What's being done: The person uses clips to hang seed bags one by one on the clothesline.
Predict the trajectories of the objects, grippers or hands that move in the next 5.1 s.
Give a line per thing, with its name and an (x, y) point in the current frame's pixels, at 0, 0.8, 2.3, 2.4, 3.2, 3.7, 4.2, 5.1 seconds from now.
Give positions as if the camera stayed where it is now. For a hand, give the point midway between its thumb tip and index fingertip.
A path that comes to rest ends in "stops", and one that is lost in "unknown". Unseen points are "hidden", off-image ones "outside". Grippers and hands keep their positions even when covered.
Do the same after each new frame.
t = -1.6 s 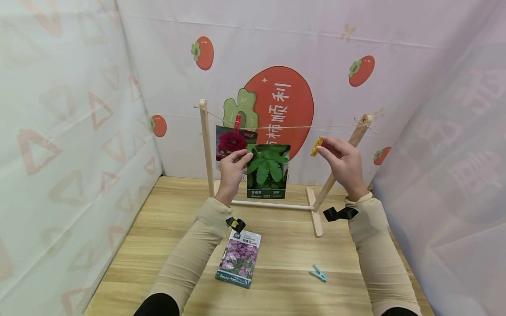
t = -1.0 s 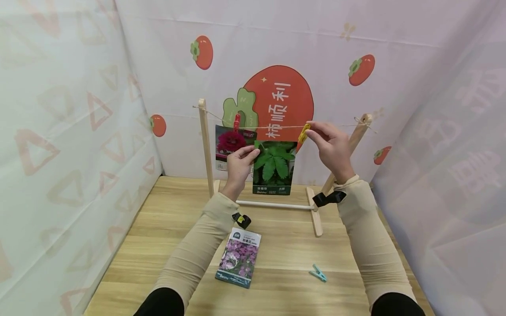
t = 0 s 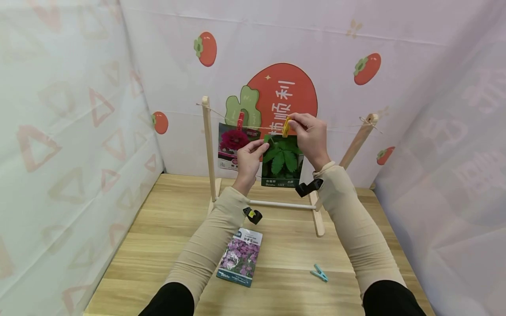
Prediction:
left hand: (268, 141) (265, 141) (259, 154) (257, 156) (251, 171) (249, 181) (246, 189) (243, 204)
right hand: (288, 117) (288, 123) (296, 154) (297, 157) (306, 185) (309, 198) (311, 211) (312, 226)

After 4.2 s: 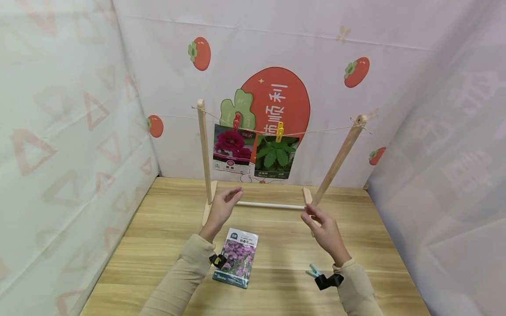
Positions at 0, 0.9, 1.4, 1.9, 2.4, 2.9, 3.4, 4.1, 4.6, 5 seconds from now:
left hand: (241, 190) (238, 205) (236, 215) (238, 225) (240, 229) (241, 235) (241, 238) (235, 245) (230, 243) (233, 240)
right hand: (305, 211) (306, 225) (305, 236) (306, 247) (305, 254) (305, 262) (306, 268) (308, 272) stops

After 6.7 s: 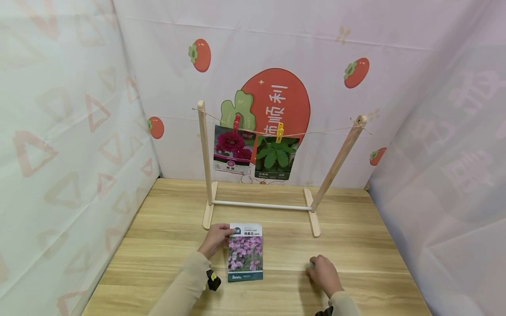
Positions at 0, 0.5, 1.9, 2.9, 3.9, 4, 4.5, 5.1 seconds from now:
purple flower seed packet: (246, 252) (246, 243) (252, 223) (261, 213) (271, 199) (272, 199) (270, 188) (279, 184)
light blue clip: (312, 264) (315, 252) (319, 224) (322, 206) (332, 190) (332, 188) (334, 179) (338, 168)
left hand: (235, 231) (235, 224) (238, 204) (248, 194) (257, 180) (258, 180) (256, 170) (264, 165)
right hand: (310, 270) (312, 257) (316, 226) (321, 208) (333, 188) (334, 186) (337, 178) (341, 163)

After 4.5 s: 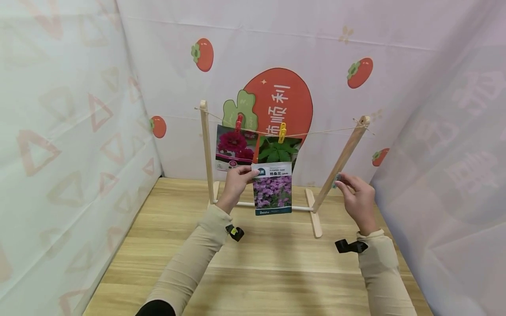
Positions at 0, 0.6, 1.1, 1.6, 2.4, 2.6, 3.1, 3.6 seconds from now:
purple flower seed packet: (272, 188) (281, 184) (290, 181) (305, 175) (319, 168) (321, 166) (323, 162) (322, 161)
light blue clip: (337, 180) (341, 169) (341, 157) (339, 137) (329, 128) (328, 130) (327, 135) (325, 136)
left hand: (258, 170) (266, 165) (277, 163) (292, 157) (307, 151) (309, 148) stops
right hand: (339, 179) (344, 163) (347, 148) (344, 129) (333, 119) (332, 122) (330, 126) (328, 127)

